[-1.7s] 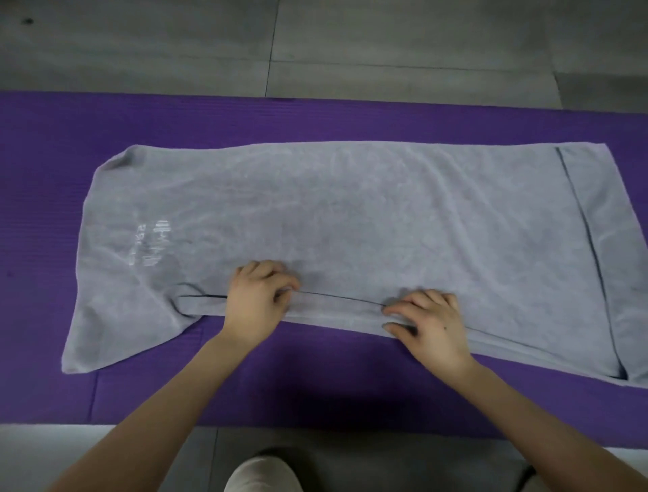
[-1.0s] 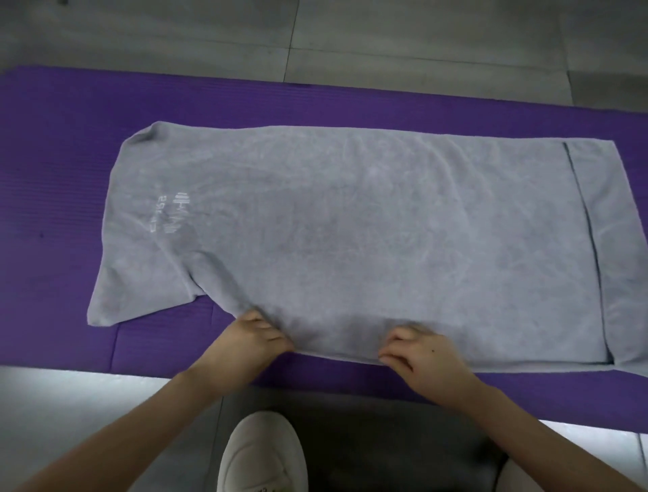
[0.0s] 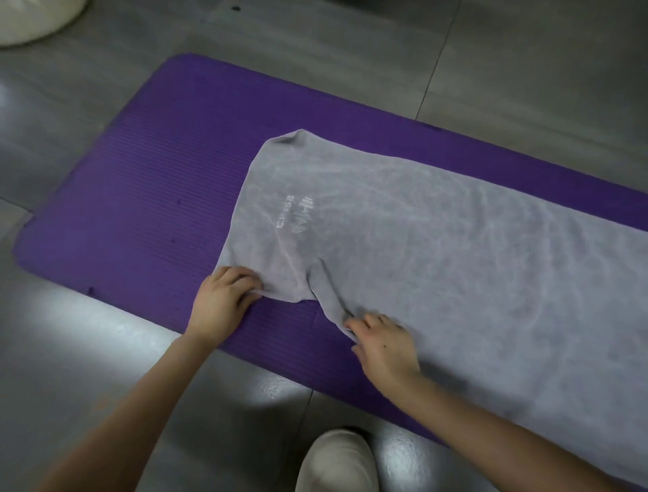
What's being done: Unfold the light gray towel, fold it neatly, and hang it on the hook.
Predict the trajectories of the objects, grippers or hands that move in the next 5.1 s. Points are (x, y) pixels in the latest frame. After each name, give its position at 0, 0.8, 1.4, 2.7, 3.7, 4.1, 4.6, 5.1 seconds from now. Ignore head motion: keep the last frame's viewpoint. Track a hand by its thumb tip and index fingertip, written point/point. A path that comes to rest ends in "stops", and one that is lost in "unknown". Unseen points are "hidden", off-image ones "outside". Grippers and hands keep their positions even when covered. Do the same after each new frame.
light gray towel: (466, 294) (451, 275) (438, 297) (438, 297) (413, 287) (523, 332) outside (639, 371)
left hand: (262, 293)/(258, 293) (240, 278)/(245, 275) (246, 230)/(256, 230) (240, 213)/(236, 200) (210, 249)/(206, 253) (334, 223)/(331, 228) outside outside
right hand: (351, 371)/(348, 339) (360, 314)/(354, 312) (365, 261)/(364, 253) (312, 168)/(325, 153) (333, 138)/(339, 140) (507, 186)/(508, 195) outside outside

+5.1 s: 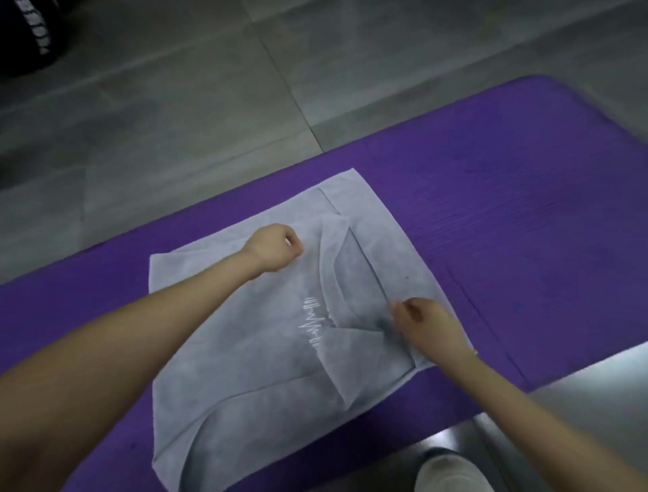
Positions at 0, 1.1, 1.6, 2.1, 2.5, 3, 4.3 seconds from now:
light gray towel: (289, 335) (308, 316) (298, 325) (290, 304) (294, 312) (295, 320) (329, 297)
left hand: (300, 245)/(299, 251) (309, 149)/(309, 145) (307, 297)/(309, 298) (245, 445)/(235, 423) (211, 470)/(230, 455) (243, 408)/(248, 406) (338, 143)/(338, 142)
right hand: (390, 301)/(405, 327) (433, 324)/(425, 322) (417, 311)/(423, 293) (431, 335)/(424, 332) (454, 340)/(443, 340) (477, 334)/(441, 338) (451, 312)/(455, 311)

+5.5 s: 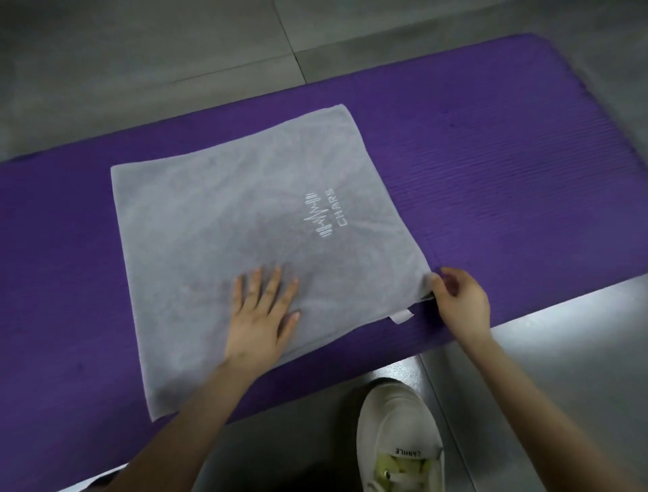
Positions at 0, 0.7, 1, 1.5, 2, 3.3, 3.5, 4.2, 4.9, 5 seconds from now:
light gray towel: (263, 249) (265, 255) (201, 275) (188, 269) (207, 265) (192, 274) (154, 290) (100, 288) (116, 302) (123, 295)
left hand: (296, 308)/(292, 280) (262, 272)/(268, 263) (133, 260)/(147, 265) (142, 327)/(150, 327) (171, 296)/(179, 298) (161, 363)/(143, 346) (73, 367)/(86, 342) (123, 402)/(120, 354) (9, 302)/(14, 300) (20, 292)/(23, 292)
right hand: (431, 273)/(440, 269) (407, 271)/(414, 254) (266, 264)/(249, 220) (206, 296)/(199, 291) (153, 187)/(174, 174) (239, 208)/(232, 199) (257, 239)/(229, 234) (214, 254)/(205, 253) (204, 238)/(202, 238) (199, 229)/(196, 228)

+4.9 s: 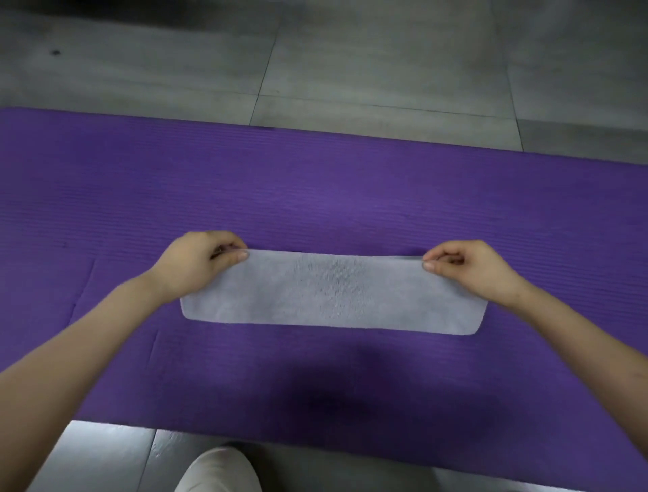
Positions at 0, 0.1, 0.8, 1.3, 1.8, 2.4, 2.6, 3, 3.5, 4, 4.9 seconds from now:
light gray towel: (332, 291) (330, 285) (332, 283) (384, 308) (373, 244) (403, 212) (464, 168) hidden hidden hidden hidden
left hand: (250, 251)/(246, 249) (249, 244)/(245, 243) (337, 320)/(339, 304) (385, 270)/(371, 257) (377, 206)/(363, 174) (386, 194)/(334, 141) (433, 157)/(367, 58) unknown
right hand: (421, 266)/(421, 265) (411, 253)/(413, 253) (363, 320)/(358, 305) (389, 255)/(376, 254) (410, 222)/(416, 202) (434, 201)/(450, 189) (493, 174)/(523, 167) unknown

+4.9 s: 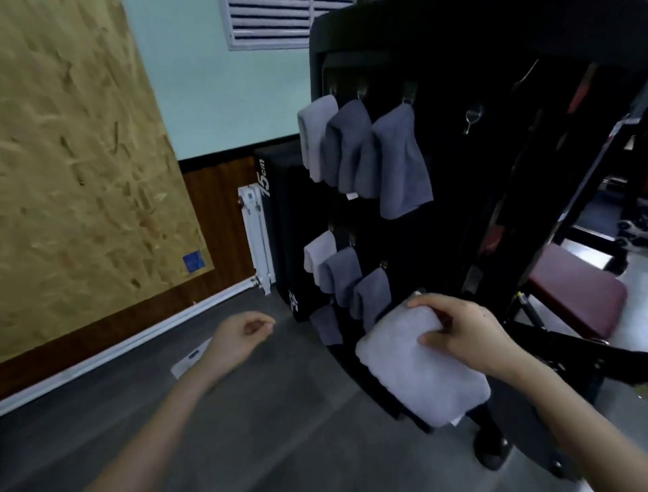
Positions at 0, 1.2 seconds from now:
light gray towel: (420, 363) (456, 161)
left hand: (272, 327)/(277, 325) (454, 114)/(454, 105)
right hand: (420, 337)/(403, 309) (470, 119)/(464, 100)

